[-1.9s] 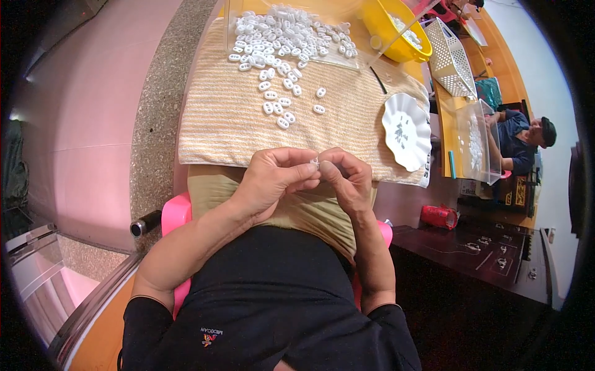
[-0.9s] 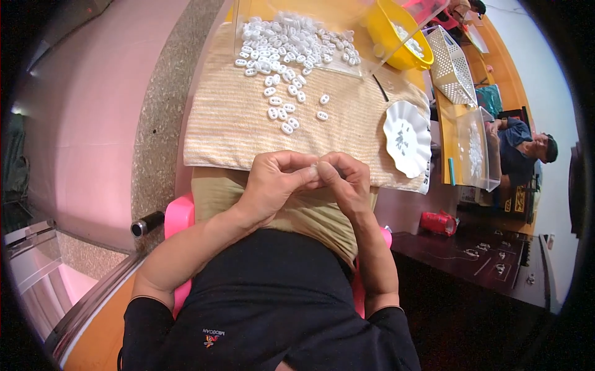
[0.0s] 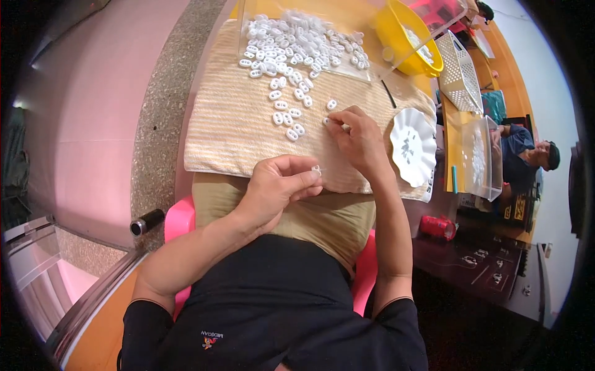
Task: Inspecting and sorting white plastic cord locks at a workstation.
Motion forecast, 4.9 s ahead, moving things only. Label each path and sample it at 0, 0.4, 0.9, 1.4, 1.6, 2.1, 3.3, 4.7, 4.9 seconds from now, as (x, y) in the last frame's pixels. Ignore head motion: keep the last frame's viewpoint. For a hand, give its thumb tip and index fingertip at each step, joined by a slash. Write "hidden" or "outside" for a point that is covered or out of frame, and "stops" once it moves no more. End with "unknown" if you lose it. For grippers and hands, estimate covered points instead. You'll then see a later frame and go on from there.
white oval cord lock housing: (327, 122) (331, 127) (342, 140) (337, 151) (332, 155) (325, 160) (322, 164) stops
right hand: (335, 124)/(335, 118) (334, 133)/(336, 125) (342, 148)/(343, 135) (334, 162)/(335, 146) (330, 168)/(330, 151) (325, 172)/(321, 155) (322, 175)/(317, 159) stops

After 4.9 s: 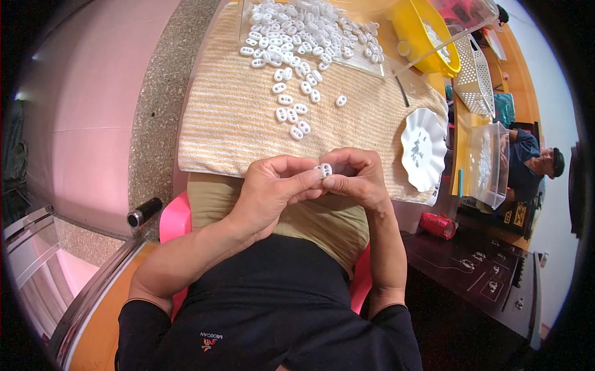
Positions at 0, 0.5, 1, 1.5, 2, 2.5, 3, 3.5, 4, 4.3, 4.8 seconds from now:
white oval cord lock housing: (326, 170) (328, 173) (327, 175) (329, 174) (331, 171) (331, 182) (330, 180) (328, 175) (323, 178) (323, 176) (321, 172)
right hand: (326, 181)/(321, 163) (326, 185)/(322, 166) (327, 187)/(323, 169) (327, 186)/(323, 168) (329, 184)/(326, 161) (328, 194)/(328, 173) (325, 196)/(324, 171) (324, 186)/(322, 164) (318, 187)/(316, 168) (324, 185)/(321, 166) outside

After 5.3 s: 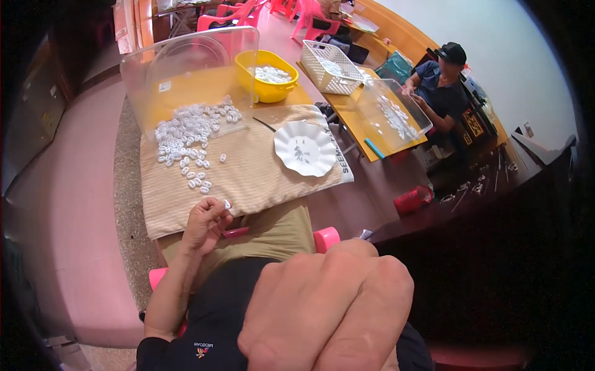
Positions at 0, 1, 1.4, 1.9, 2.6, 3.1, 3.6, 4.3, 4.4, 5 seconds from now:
white oval cord lock housing: (227, 204) (228, 205) (229, 204) (229, 206) (231, 209) (231, 208) (231, 207) (233, 207) (234, 208) (257, 181)
left hand: (222, 203)/(219, 207) (224, 204)/(222, 203) (224, 204)/(226, 197) (225, 204)/(228, 199) (226, 205)/(229, 201) (228, 205)/(229, 201) (227, 206)/(227, 200) (233, 207)/(233, 202) stops
right hand: outside (250, 238)/(246, 236) (240, 211)/(237, 215) (239, 196)/(237, 200) (239, 193)/(238, 197) (241, 193)/(240, 194) (238, 205)/(232, 198) (237, 212)/(232, 204) (237, 213)/(232, 207) (260, 182)/(255, 175)

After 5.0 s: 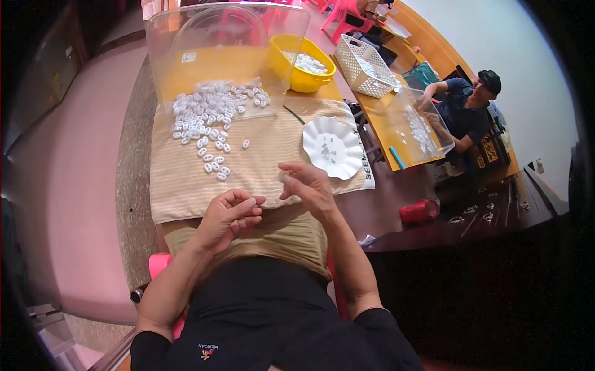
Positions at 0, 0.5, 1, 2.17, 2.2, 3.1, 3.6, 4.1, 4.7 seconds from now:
white oval cord lock housing: (282, 175) (320, 149) (328, 127) hidden hidden hidden hidden hidden hidden
left hand: (251, 200)/(252, 199) (250, 202)/(252, 201) (249, 204)/(251, 201) (249, 205)/(251, 202) (250, 205)/(252, 201) (250, 202)/(253, 201) (248, 201)/(253, 200) (248, 203)/(251, 200) (240, 195)/(238, 186)
right hand: (285, 177)/(280, 168) (321, 151)/(318, 148) (328, 128)/(327, 125) (303, 97)/(301, 94) (297, 104)/(295, 101) (251, 130)/(247, 124) (257, 108)/(254, 102) (249, 104)/(252, 104) (250, 194)/(249, 192)

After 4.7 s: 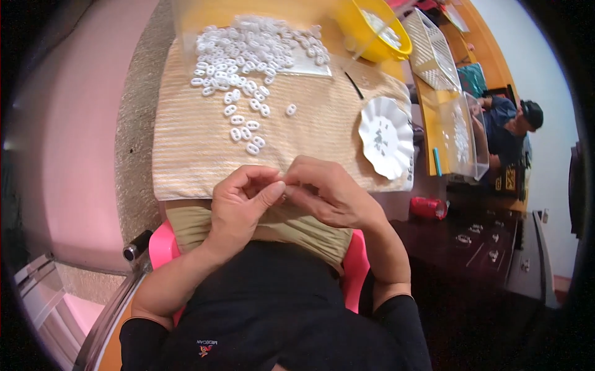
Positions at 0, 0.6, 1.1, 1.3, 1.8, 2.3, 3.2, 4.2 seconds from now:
small white cord lock plunger: (282, 184) (291, 194) (295, 201) (296, 203) (296, 202) (295, 201) (304, 200) (297, 195)
tiny metal spring: hidden hidden hidden hidden hidden (384, 125) (308, 202) hidden
left hand: (277, 185)/(274, 170) (291, 198)/(295, 190) (295, 205)/(296, 196) (296, 207)/(296, 198) (295, 207)/(296, 199) (295, 206)/(295, 198) (299, 205)/(304, 200) (294, 197)/(297, 199)
right hand: (292, 188)/(289, 183) (298, 192)/(298, 194) (384, 134)/(385, 132) (392, 125)/(393, 123) (389, 122)/(386, 118) (389, 131)/(386, 129) (313, 206)/(310, 199) (303, 197)/(300, 196)

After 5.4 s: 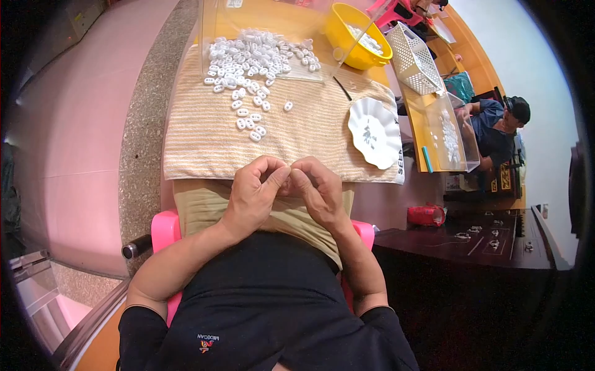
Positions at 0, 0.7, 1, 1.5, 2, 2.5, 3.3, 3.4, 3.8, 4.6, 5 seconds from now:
right hand: (292, 175)/(291, 174) (327, 133)/(328, 133) (303, 170)/(300, 165) (296, 173)/(294, 168) (299, 170)/(296, 170) (295, 173)/(292, 173) (295, 173)/(292, 177) (293, 173)/(290, 178) (294, 171)/(289, 178) (300, 170)/(295, 169) (307, 163)/(303, 162)

